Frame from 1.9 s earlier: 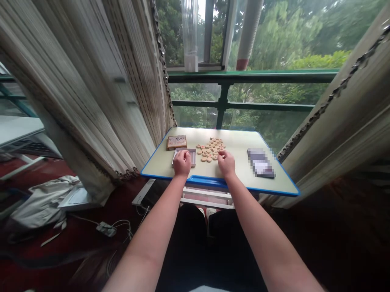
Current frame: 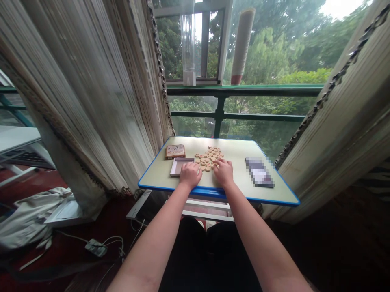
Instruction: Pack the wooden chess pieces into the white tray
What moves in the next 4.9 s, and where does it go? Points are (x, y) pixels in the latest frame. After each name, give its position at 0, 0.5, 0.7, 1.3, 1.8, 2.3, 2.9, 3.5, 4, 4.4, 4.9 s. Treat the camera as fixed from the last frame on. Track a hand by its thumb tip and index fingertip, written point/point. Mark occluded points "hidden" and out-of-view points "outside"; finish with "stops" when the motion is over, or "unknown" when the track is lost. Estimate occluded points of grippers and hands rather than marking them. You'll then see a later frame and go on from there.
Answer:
white tray: (182, 167) (182, 167) (182, 167) (187, 166) (187, 167) (186, 168) (188, 170) (190, 172) stops
left hand: (200, 169)/(201, 167) (200, 170)/(204, 167) (200, 169)/(204, 167) (181, 163)/(180, 160) (178, 164)/(179, 158) (175, 167)/(181, 159) (177, 166)/(181, 160) (182, 159)/(185, 158) (203, 161)/(203, 161) stops
right hand: (215, 165)/(212, 163) (208, 169)/(208, 169) (208, 168)/(208, 169) (209, 165)/(208, 168) (201, 167)/(202, 169) (205, 163)/(206, 169) (221, 159)/(218, 159) (209, 162)/(210, 160) stops

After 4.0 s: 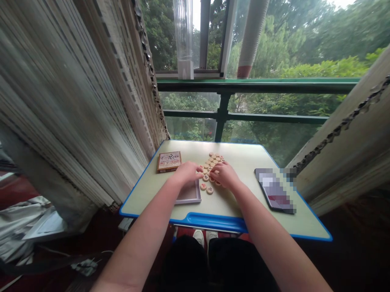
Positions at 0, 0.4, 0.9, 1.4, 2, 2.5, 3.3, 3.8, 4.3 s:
left hand: (203, 176)/(203, 174) (201, 174)/(199, 174) (200, 173)/(203, 175) (201, 175)/(204, 174) (201, 174)/(204, 168) (205, 172)/(203, 173) (203, 168)/(204, 169) (202, 168)/(204, 169) (205, 167)/(208, 167)
right hand: (210, 173)/(210, 174) (210, 174)/(212, 172) (210, 175)/(211, 174) (215, 176)/(210, 176) (215, 172)/(216, 171) (215, 170)/(216, 174) (219, 166)/(217, 165) stops

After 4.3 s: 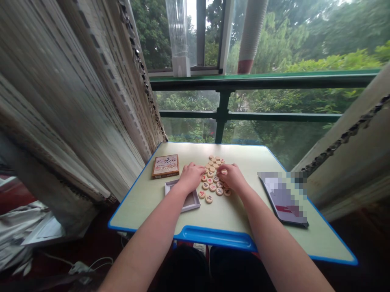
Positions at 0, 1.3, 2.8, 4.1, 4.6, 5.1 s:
left hand: (202, 171)/(205, 171) (197, 171)/(205, 169) (207, 167)/(208, 169) (207, 166)/(211, 162) (214, 167)/(215, 167) (215, 170)/(216, 169)
right hand: (217, 172)/(215, 170) (214, 172)/(212, 168) (222, 166)/(220, 167) (219, 166)/(219, 169) (218, 166)/(217, 170) (229, 165)/(230, 167)

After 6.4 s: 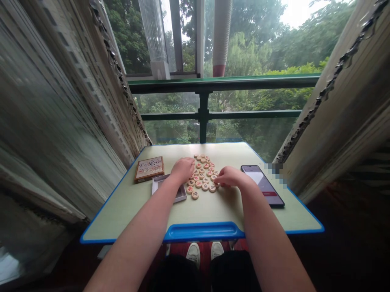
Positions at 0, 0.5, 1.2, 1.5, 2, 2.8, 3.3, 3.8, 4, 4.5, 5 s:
left hand: (193, 164)/(196, 163) (191, 164)/(194, 163) (189, 164)/(192, 161) (188, 164)/(192, 163) (183, 165)/(191, 162) (192, 167)/(190, 168) (188, 158)/(185, 159) (178, 161)/(176, 158) (173, 167)/(171, 162) (177, 172)/(177, 168) (179, 176)/(181, 175)
right hand: (216, 183)/(220, 185) (217, 185)/(221, 188) (215, 183)/(215, 181) (221, 181)/(216, 177) (199, 165)/(199, 159) (199, 164)/(198, 165) (199, 167)/(197, 166) (202, 167)/(199, 167) (202, 166)/(199, 166) (205, 166)/(201, 163) (204, 166)/(204, 164)

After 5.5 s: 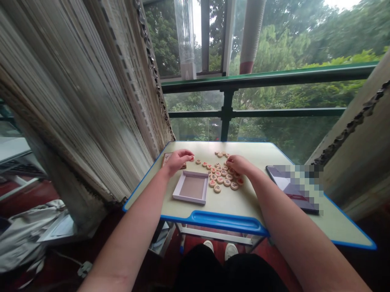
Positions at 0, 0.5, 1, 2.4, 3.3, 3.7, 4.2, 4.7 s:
round wooden chess piece: hidden (228, 164) (214, 165) (185, 180) (187, 180) (187, 180) hidden hidden
round wooden chess piece: (192, 158) (193, 165) (189, 165) (195, 166) (195, 165) (194, 166) (188, 178) (188, 178)
left hand: (192, 157)/(194, 156) (193, 164)/(195, 164) (188, 162)/(190, 163) (194, 165)/(196, 167) (194, 166)/(193, 164) (193, 167)/(192, 165) (189, 171)/(186, 170) (188, 174)/(187, 174)
right hand: (226, 163)/(226, 166) (232, 170)/(227, 167) (212, 167)/(213, 165) (192, 184)/(186, 182) (196, 169)/(195, 165) (194, 169)/(193, 167) (191, 179)/(189, 177) (190, 179)/(190, 177)

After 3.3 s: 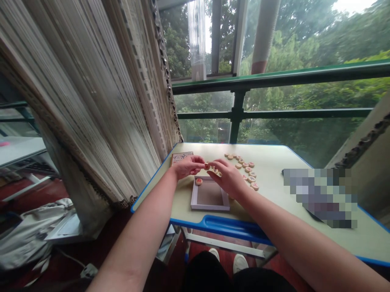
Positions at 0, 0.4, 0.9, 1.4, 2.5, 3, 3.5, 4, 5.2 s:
round wooden chess piece: (207, 166) (205, 167) (198, 180) stops
left hand: (205, 167)/(204, 165) (205, 168)/(203, 167) (199, 173)/(196, 172) (198, 176)/(197, 176) (199, 177)/(197, 177) (195, 178)/(198, 178) (195, 176)/(199, 177) (196, 176)/(198, 177) (220, 154)/(217, 158)
right hand: (208, 171)/(207, 167) (206, 171)/(205, 168) (202, 181)/(200, 180) (201, 182)/(200, 180) (205, 183)/(203, 185) (205, 182)/(203, 184) (203, 183)/(204, 181) (204, 182)/(205, 180) (238, 164)/(236, 164)

